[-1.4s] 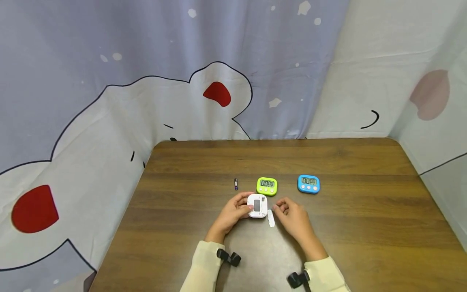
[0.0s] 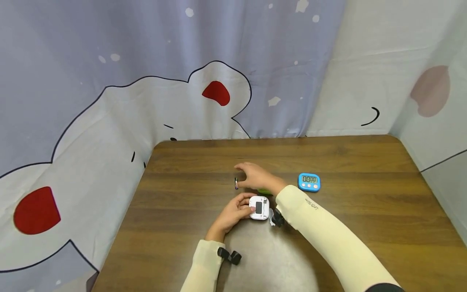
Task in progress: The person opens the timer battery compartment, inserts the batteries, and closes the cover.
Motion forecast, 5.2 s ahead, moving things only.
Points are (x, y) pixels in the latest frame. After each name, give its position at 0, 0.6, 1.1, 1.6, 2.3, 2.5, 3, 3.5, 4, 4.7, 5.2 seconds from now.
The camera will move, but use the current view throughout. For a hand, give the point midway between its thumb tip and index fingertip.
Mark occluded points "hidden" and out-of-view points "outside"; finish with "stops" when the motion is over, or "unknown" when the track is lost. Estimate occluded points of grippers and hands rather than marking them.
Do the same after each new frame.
small black battery: (236, 183) (237, 183) (237, 182) (236, 181) (236, 179) (236, 178) (239, 171) (257, 178) (266, 194) (263, 204) (262, 205)
right hand: (233, 175) (234, 180) (233, 182) (233, 181) (234, 179) (235, 179) (237, 171) (255, 178) (264, 194) (262, 203) (261, 204)

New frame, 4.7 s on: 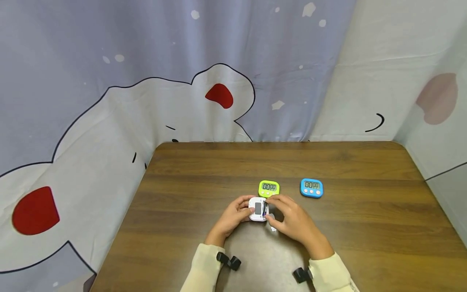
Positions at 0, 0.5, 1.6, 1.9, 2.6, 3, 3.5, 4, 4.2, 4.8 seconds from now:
right hand: (263, 208) (262, 209) (262, 208) (261, 207) (260, 204) (262, 205) (262, 205) (268, 208) (269, 211) (269, 218)

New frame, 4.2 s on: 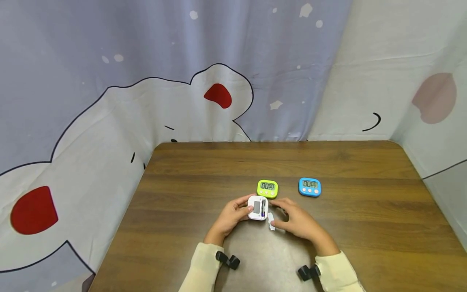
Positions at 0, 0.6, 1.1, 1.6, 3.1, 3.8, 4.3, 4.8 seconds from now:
white battery cover: (271, 221) (271, 221) (271, 220) (272, 219) (268, 205) (266, 207) stops
right hand: (267, 210) (267, 217) (267, 217) (269, 218) (266, 199) stops

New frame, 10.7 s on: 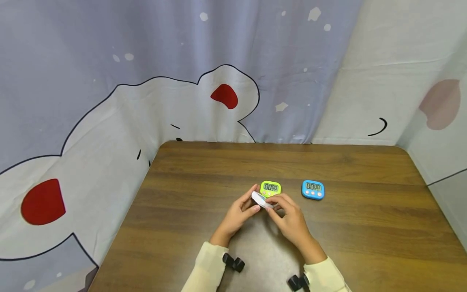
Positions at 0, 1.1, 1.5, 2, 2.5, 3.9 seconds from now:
white digital timer: (262, 201) (264, 201) (266, 203) (269, 205) (267, 206) (246, 183)
left hand: (255, 195) (256, 198) (257, 200) (259, 202) (257, 202) (241, 203)
right hand: (263, 204) (263, 202) (265, 201) (269, 204) (267, 205) (246, 182)

